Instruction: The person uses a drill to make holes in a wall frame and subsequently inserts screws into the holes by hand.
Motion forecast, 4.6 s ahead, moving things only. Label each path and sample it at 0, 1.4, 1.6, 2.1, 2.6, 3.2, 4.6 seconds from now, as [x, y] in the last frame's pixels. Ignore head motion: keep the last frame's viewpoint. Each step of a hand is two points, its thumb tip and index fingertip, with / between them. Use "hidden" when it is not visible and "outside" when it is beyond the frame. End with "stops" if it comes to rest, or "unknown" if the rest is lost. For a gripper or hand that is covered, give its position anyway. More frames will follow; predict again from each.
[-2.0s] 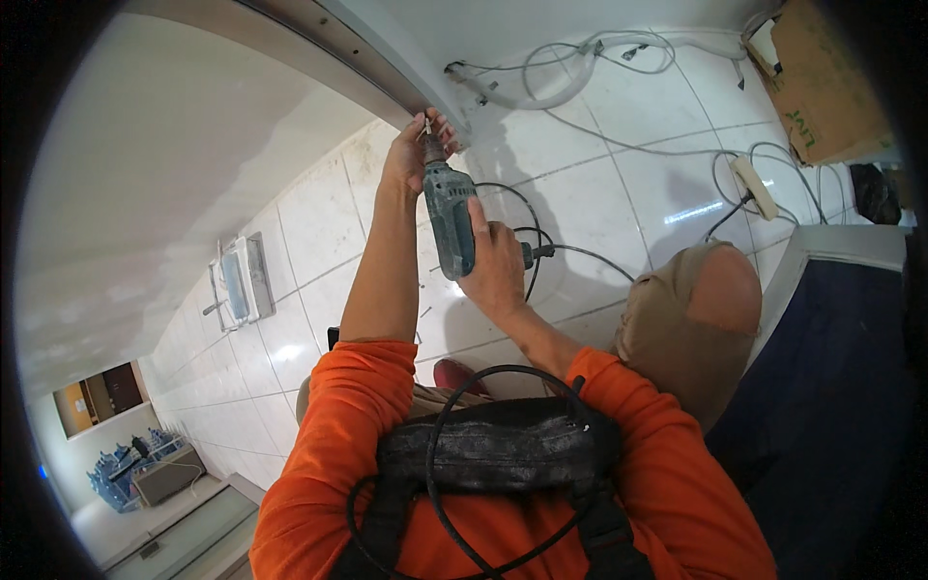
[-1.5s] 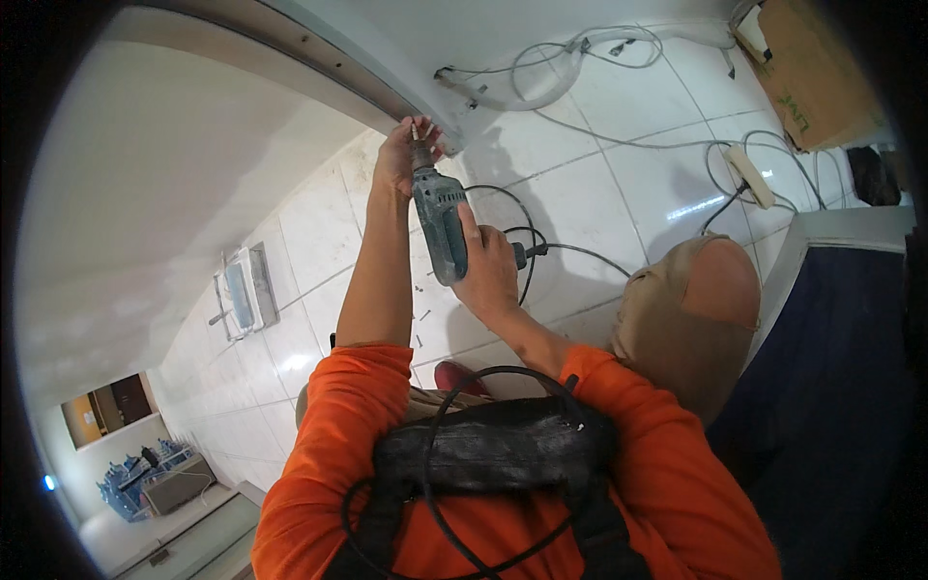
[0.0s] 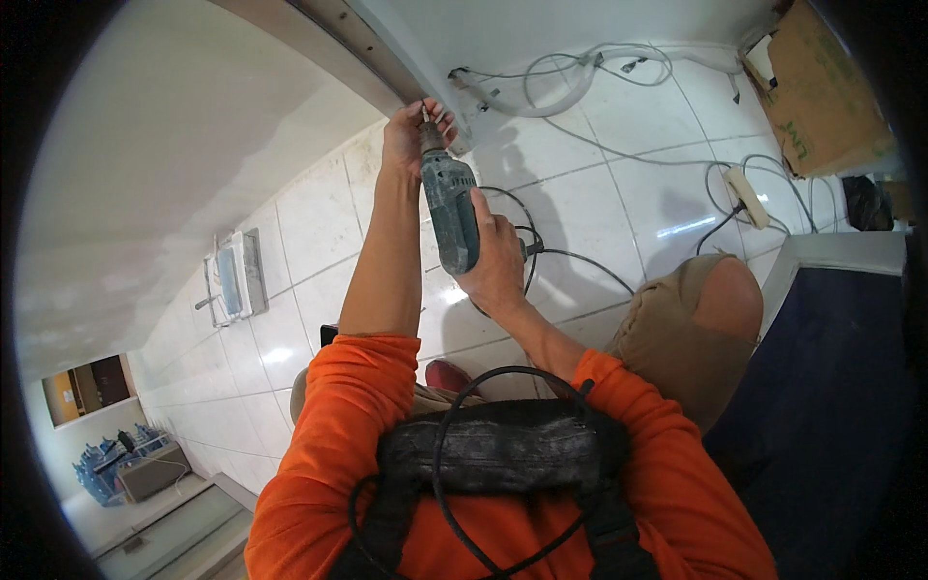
small metal screw: [425, 109] [421, 99] [420, 96] [421, 99] [426, 118] [439, 135] [441, 133]
left hand: [418, 101]/[432, 101] [440, 140]/[465, 163] [444, 143]/[467, 159] [446, 149]/[469, 165] [425, 104]/[440, 108] [430, 126]/[446, 128] [437, 125]/[455, 126]
right hand: [453, 254]/[480, 189] [440, 250]/[474, 191] [448, 251]/[479, 191] [449, 252]/[479, 196] [457, 255]/[475, 198] [478, 265]/[487, 206] [484, 263]/[485, 204]

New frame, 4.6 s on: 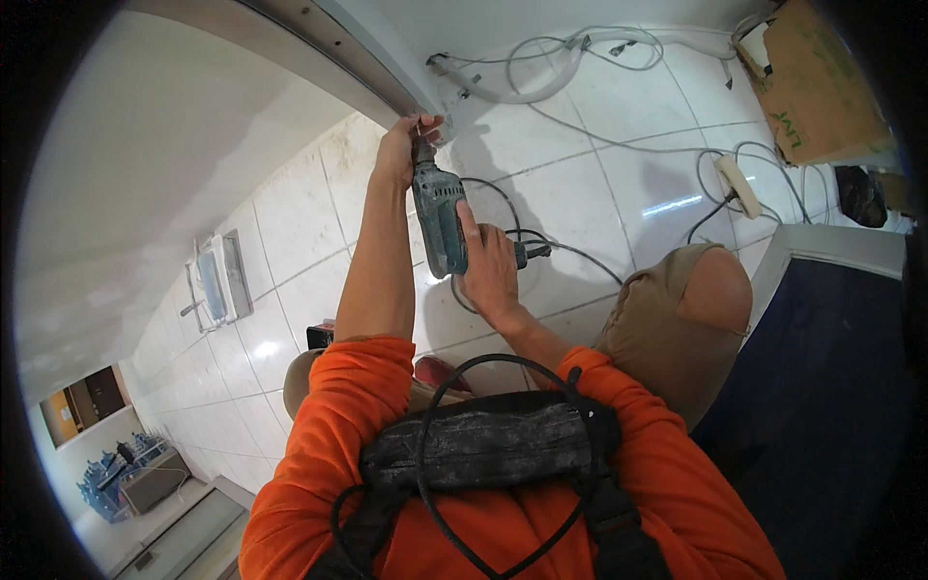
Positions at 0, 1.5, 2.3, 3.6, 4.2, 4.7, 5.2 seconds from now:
left hand: [413, 118]/[432, 118] [450, 174]/[455, 191] [450, 174]/[457, 189] [447, 174]/[456, 190] [447, 171]/[456, 187] [446, 167]/[462, 183] [446, 164]/[459, 180]

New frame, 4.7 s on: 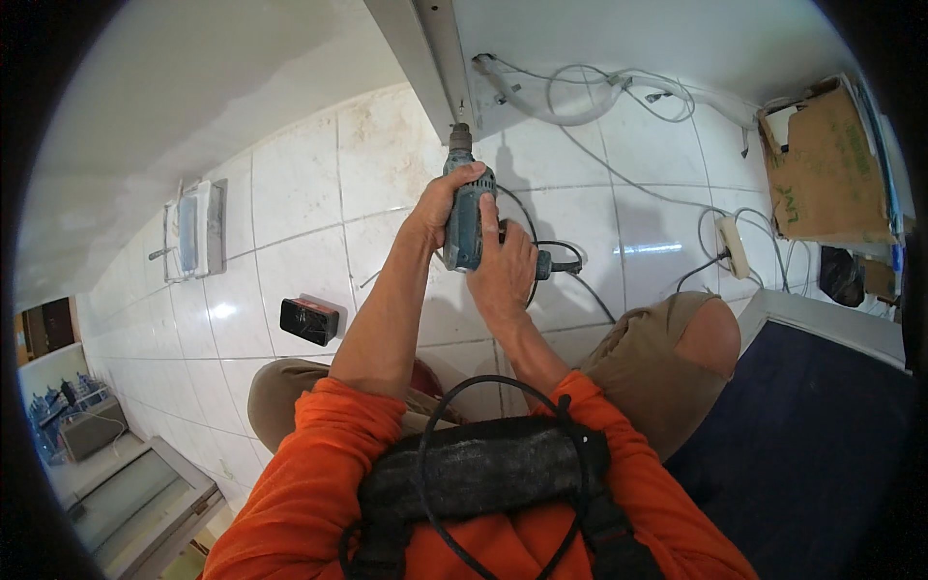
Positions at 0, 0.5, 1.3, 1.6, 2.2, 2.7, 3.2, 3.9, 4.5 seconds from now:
teal corded power drill: [467, 212] [467, 209] [471, 207] [471, 210] [472, 224] [412, 277] [457, 245] [436, 258] [426, 254]
small metal screw: [463, 103] [461, 103] [462, 104] [461, 104] [458, 125] hidden hidden hidden hidden
small metal screw: hidden hidden hidden hidden hidden hidden [366, 267] [360, 207] [349, 202]
left hand: [479, 165]/[488, 185] [479, 162]/[484, 181] [482, 162]/[488, 175] [481, 164]/[487, 178] [447, 114]/[468, 126] [321, 205]/[317, 204] [369, 273]/[363, 265] [352, 202]/[360, 206] [339, 197]/[346, 199]
right hand: [484, 252]/[491, 197] [480, 253]/[493, 194] [480, 252]/[501, 192] [481, 254]/[500, 194] [488, 271]/[491, 216] [438, 318]/[432, 278] [467, 298]/[471, 262] [458, 317]/[450, 277] [454, 321]/[445, 265]

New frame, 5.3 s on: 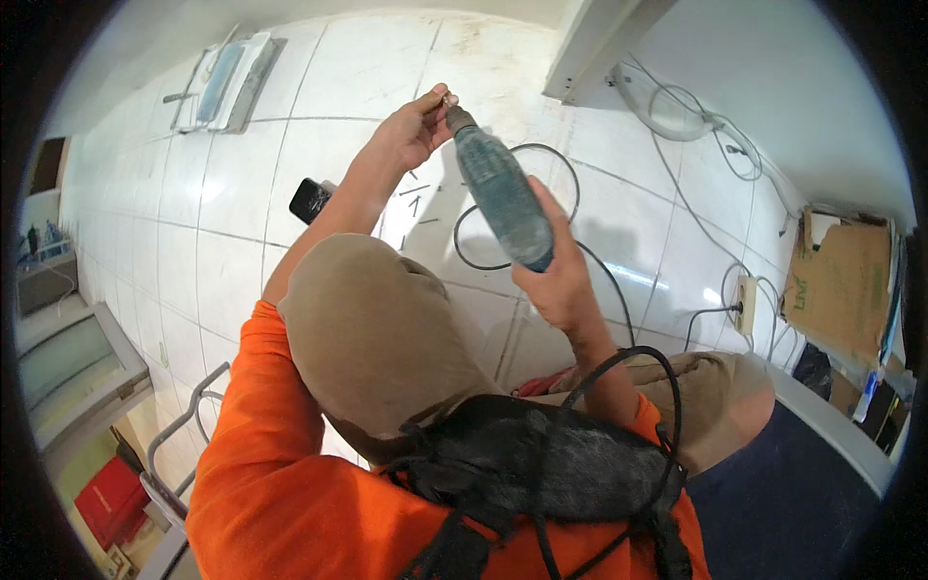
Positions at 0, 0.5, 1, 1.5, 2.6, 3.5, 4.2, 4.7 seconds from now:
teal corded power drill: [502, 191] [561, 180] [572, 160] stops
small metal screw: [447, 99] [582, 84] [585, 68] stops
left hand: [440, 87]/[449, 93] [579, 71]/[582, 78] [582, 60]/[587, 69] stops
right hand: [518, 261]/[537, 179] [543, 229]/[593, 183] [559, 206]/[606, 163] stops

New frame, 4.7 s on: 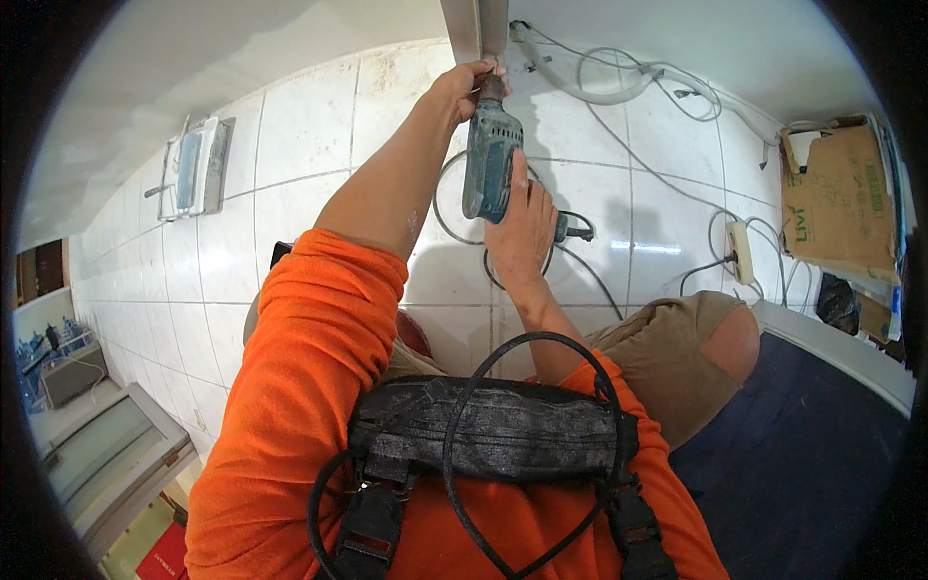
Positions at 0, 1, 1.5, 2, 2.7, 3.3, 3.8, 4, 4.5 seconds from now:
left hand: [488, 58]/[499, 66] [527, 137]/[511, 146] [526, 138]/[510, 145] [526, 134]/[511, 141] [523, 126]/[518, 139] [522, 122]/[524, 135] [521, 120]/[524, 132] [523, 115]/[527, 127] [526, 107]/[526, 120]
right hand: [497, 209]/[523, 152] [499, 208]/[527, 156] [496, 203]/[527, 155] [501, 208]/[526, 152] [513, 209]/[524, 148] [524, 207]/[524, 143] stops

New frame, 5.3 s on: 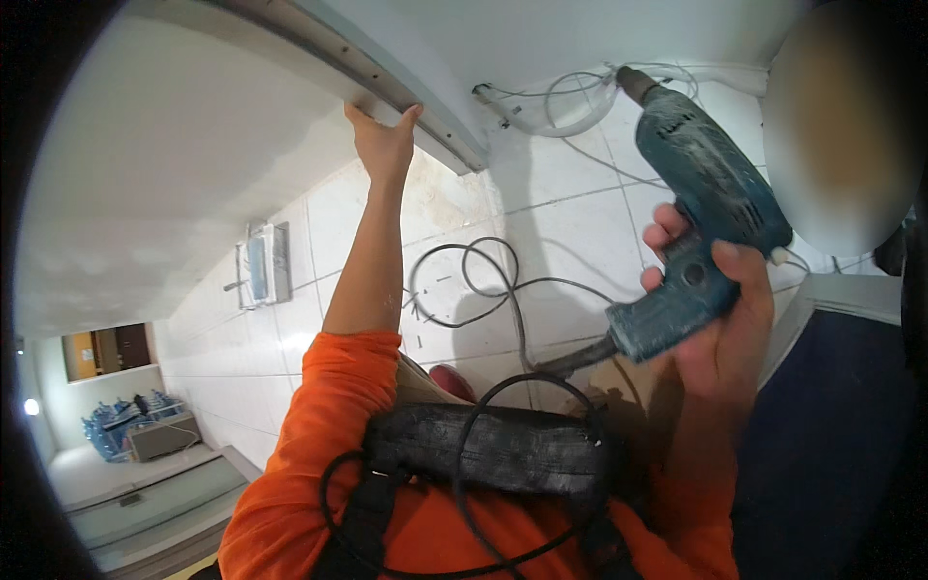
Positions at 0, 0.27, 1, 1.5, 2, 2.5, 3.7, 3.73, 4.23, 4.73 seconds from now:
teal corded power drill: [708, 177] [701, 154] [692, 156] [672, 156] [677, 151] [627, 130] [639, 274] [629, 279] [144, 487] hidden
small metal screw: hidden hidden hidden hidden hidden [403, 319] hidden hidden [203, 249] hidden
left hand: [420, 109]/[353, 100] [421, 105]/[357, 100] [457, 151]/[412, 140] [434, 218]/[429, 209] [411, 305]/[409, 301] [405, 310]/[403, 310] [276, 355]/[282, 356] [274, 356]/[281, 358] [186, 225]/[208, 234] unknown
right hand: [720, 237]/[684, 193] [723, 213]/[680, 169] [717, 204]/[683, 169] [715, 206]/[673, 164] [726, 225]/[693, 172] [687, 192]/[654, 157] [636, 344]/[608, 311] [626, 360]/[596, 323] unknown

